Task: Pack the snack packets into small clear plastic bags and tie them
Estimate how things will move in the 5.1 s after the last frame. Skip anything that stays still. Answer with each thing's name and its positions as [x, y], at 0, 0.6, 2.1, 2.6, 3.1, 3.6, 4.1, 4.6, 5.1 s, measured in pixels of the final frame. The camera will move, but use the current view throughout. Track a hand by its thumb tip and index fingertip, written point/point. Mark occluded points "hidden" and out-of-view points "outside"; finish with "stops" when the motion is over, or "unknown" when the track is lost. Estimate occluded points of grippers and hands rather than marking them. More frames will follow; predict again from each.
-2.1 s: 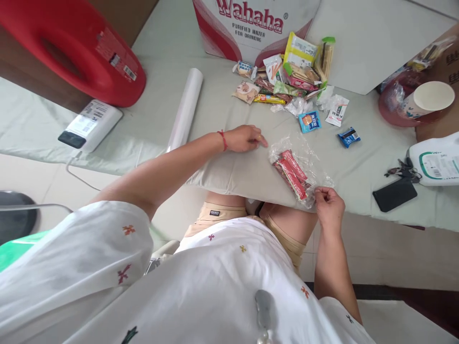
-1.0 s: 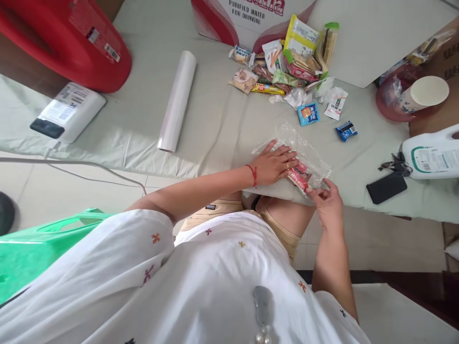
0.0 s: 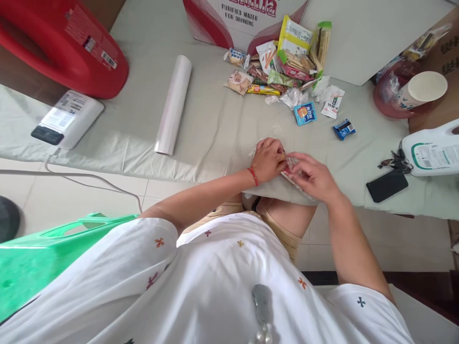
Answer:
bunch of red snack packets: [290, 171] [281, 163] [287, 170] [288, 171] [287, 170] [287, 170] [287, 167] [287, 166] [294, 172]
clear plastic wrap: [293, 172] [280, 160] [287, 169] [288, 170] [287, 169] [287, 169] [287, 166] [287, 165] [296, 170]
left hand: [285, 162]/[284, 162] [269, 151]/[258, 144] [287, 171]/[290, 170] [288, 176]/[292, 172] [284, 171]/[292, 170] [282, 172]/[291, 169] [292, 182]/[291, 177] [284, 167]/[298, 150] [288, 188]/[284, 178]
right hand: [291, 174]/[293, 175] [286, 181]/[273, 175] [298, 186]/[293, 187] [292, 170]/[296, 172] [285, 195]/[283, 177] [294, 186]/[294, 180] [292, 174]/[296, 173] [288, 187]/[282, 173] [310, 168]/[296, 164]

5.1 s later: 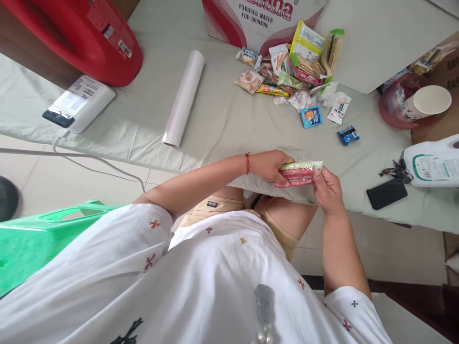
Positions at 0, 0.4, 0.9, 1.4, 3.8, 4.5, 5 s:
bunch of red snack packets: [298, 174] [290, 181] [283, 166] [277, 173] [403, 91] stops
clear plastic wrap: [299, 172] [291, 179] [283, 165] [277, 172] [403, 91] stops
clear plastic wrap: [331, 98] [331, 98] [331, 98] [331, 98] [345, 112] [280, 171] [286, 184]
left hand: [291, 188]/[287, 178] [305, 181]/[292, 173] [289, 143]/[284, 152] [279, 127]/[288, 148] [234, 158]/[235, 160] [282, 164]/[273, 169] [265, 172]/[255, 180]
right hand: [314, 170]/[300, 166] [304, 163]/[299, 166] [284, 174]/[280, 179] [281, 181]/[274, 180] [343, 116]/[350, 112] [281, 175]/[286, 170] [305, 177]/[307, 180]

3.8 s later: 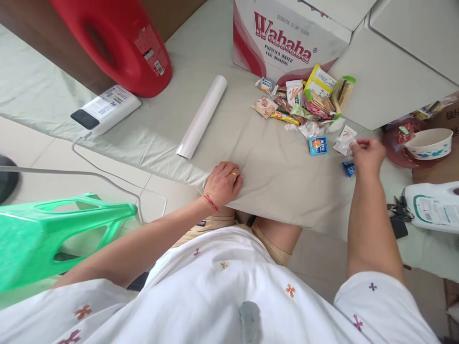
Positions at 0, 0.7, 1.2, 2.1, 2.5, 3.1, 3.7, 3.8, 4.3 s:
clear plastic wrap: [350, 145] [283, 204] [283, 225] [275, 225] [267, 208] [269, 198] [287, 189] [285, 189] [293, 187]
left hand: [240, 175]/[240, 177] [287, 190]/[277, 192] [271, 196]/[259, 201] [273, 190]/[266, 198] [253, 166]/[249, 179] [264, 163]/[262, 176] [276, 172]/[272, 178] [275, 174]/[270, 181] [256, 165]/[251, 172]
right hand: [348, 148]/[355, 146] [285, 200]/[290, 195] [309, 205]/[309, 207] [301, 207]/[298, 203] [294, 208]/[297, 205] [274, 197]/[280, 184] [299, 188]/[297, 186] [299, 187]/[297, 185] [327, 203]/[326, 206]

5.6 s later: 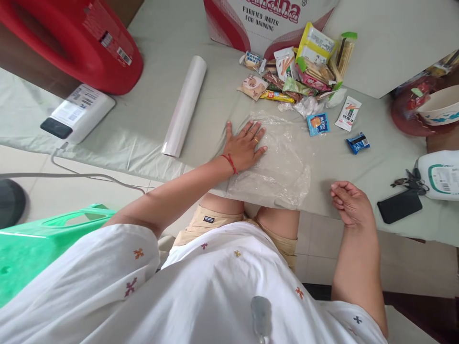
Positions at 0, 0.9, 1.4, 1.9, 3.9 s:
clear plastic wrap: [278, 161] [278, 161] [282, 168] [288, 167] [286, 170]
light blue cracker packet: [318, 124] [318, 124] [318, 124] [318, 124] [350, 108]
left hand: [265, 146]/[267, 129] [264, 146]/[267, 130] [274, 145]/[281, 132] [264, 165]/[261, 150] [261, 151]/[266, 137]
right hand: [328, 184]/[333, 186] [310, 178]/[315, 173] [331, 160]/[339, 154] [326, 177]/[328, 184] [360, 103]/[365, 105]

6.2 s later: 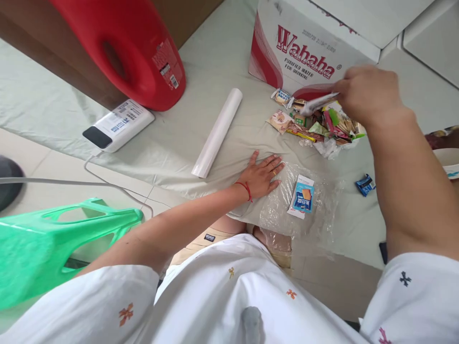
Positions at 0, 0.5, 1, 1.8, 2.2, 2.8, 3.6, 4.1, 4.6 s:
clear plastic wrap: [305, 210] [305, 210] [305, 210] [322, 212] [324, 211] [327, 203] [322, 199] [310, 202] [308, 206]
white snack packet: [319, 102] [307, 194] [308, 197] [308, 197] [304, 200] [308, 207] [314, 208] [307, 205] [302, 212]
left hand: [280, 180]/[285, 166] [280, 180]/[285, 165] [287, 163]/[274, 151] [293, 173]/[289, 174] [289, 170]/[287, 169] [308, 169]/[303, 171] [298, 171]/[295, 170] [295, 164]/[293, 167] [296, 164]/[293, 165]
right hand: [353, 86]/[352, 95] [314, 205]/[313, 209] [286, 237]/[303, 218] [334, 215]/[329, 207] [297, 209]/[297, 190] [312, 214]/[308, 216] [318, 205]/[316, 202] [305, 193]/[309, 182] [306, 203]/[302, 194]

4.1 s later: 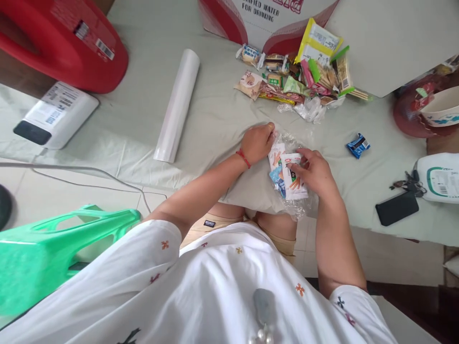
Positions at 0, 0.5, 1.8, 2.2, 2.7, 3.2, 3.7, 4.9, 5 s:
clear plastic wrap: [294, 172] [291, 176] [293, 183] [295, 185] [288, 183] [289, 182] [286, 183] [283, 188] [284, 188]
light blue cracker packet: [277, 178] [277, 178] [313, 171] [281, 163] [284, 163] [287, 163] [270, 160] [292, 177] [291, 176]
white snack packet: [277, 161] [277, 161] [267, 165] [267, 168] [263, 174] [264, 174] [259, 177] [277, 191] [275, 195]
white snack packet: [293, 177] [285, 185] [304, 165] [289, 163] [279, 153] [277, 158] [280, 160] [280, 173] [280, 174]
left hand: [275, 135]/[274, 138] [276, 134]/[275, 136] [280, 138]/[287, 123] [279, 151]/[295, 139] [277, 135]/[274, 141] [268, 134]/[271, 136] [270, 132]/[270, 135] [276, 129]/[271, 136] [278, 132]/[275, 137]
right hand: [290, 164]/[294, 152] [290, 174]/[286, 165] [302, 157]/[308, 153] [292, 157]/[293, 148] [278, 149]/[284, 139] [275, 155]/[278, 147] [279, 155]/[282, 147] [286, 161]/[286, 147] [285, 164]/[289, 153]

